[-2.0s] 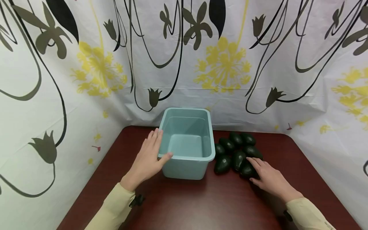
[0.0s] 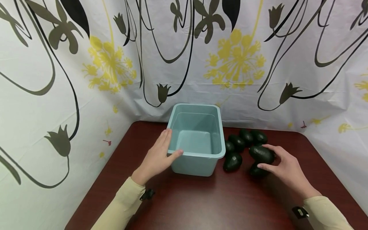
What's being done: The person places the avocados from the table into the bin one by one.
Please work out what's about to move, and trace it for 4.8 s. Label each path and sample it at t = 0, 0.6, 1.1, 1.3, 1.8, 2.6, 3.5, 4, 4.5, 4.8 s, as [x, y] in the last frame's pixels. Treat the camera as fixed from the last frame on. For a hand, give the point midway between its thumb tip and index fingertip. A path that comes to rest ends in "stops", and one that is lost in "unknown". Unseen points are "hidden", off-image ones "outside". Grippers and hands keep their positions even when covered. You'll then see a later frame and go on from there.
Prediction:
dark green avocado: [261, 154] [259, 148] [251, 143] [248, 142] [240, 137] [223, 134] [210, 135] [206, 136] [201, 140] [200, 142]
right hand: [264, 156] [261, 148] [255, 145] [252, 143] [244, 138] [226, 135] [212, 135] [207, 137] [202, 141] [201, 143]

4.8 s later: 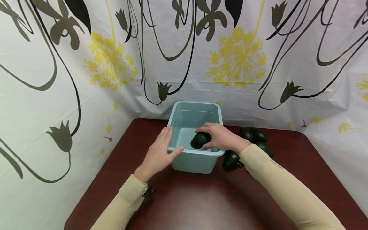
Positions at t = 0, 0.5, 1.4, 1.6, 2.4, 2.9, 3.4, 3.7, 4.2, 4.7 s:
dark green avocado: [201, 140] [200, 142] [206, 150] stops
right hand: [202, 141] [201, 144] [200, 141] [201, 140] [215, 136] [230, 138] [242, 143] [248, 147] [256, 152] [258, 160]

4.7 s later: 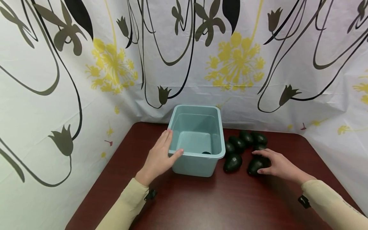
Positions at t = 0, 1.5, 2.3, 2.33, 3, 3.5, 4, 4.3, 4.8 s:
dark green avocado: [258, 165] [258, 168] [260, 163] [260, 163] [259, 158] [256, 157] [252, 155] [251, 153] [247, 146]
right hand: [258, 162] [259, 167] [259, 162] [259, 162] [259, 157] [255, 156] [252, 155] [251, 153] [248, 147]

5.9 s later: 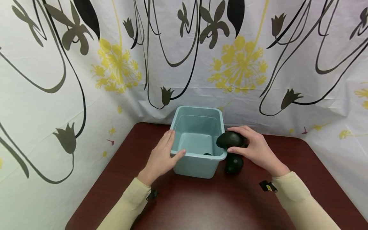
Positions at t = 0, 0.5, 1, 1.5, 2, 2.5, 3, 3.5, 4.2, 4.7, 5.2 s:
dark green avocado: [230, 141] [223, 142] [216, 142] [215, 141] [209, 141] [209, 142] [194, 149] stops
right hand: [232, 140] [224, 141] [216, 143] [213, 142] [208, 142] [207, 144] [206, 146] [207, 144] [214, 143] [225, 143] [234, 143]

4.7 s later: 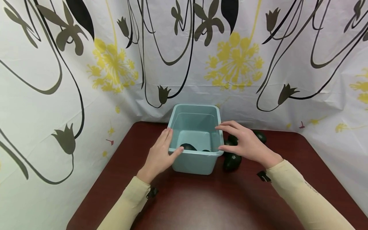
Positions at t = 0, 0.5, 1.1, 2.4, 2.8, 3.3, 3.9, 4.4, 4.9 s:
right hand: [221, 139] [230, 140] [237, 143] [235, 159] [236, 161] [235, 162] [237, 163] stops

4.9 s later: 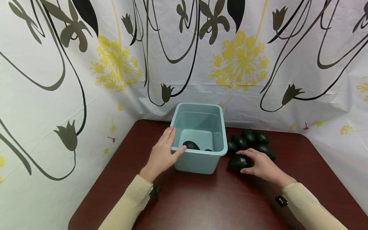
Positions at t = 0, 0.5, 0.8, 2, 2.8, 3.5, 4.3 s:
dark green avocado: [240, 162] [241, 159] [241, 158] [241, 152] [241, 148] [240, 143] [237, 140]
right hand: [242, 162] [243, 160] [244, 158] [244, 152] [244, 149] [245, 144] [241, 141]

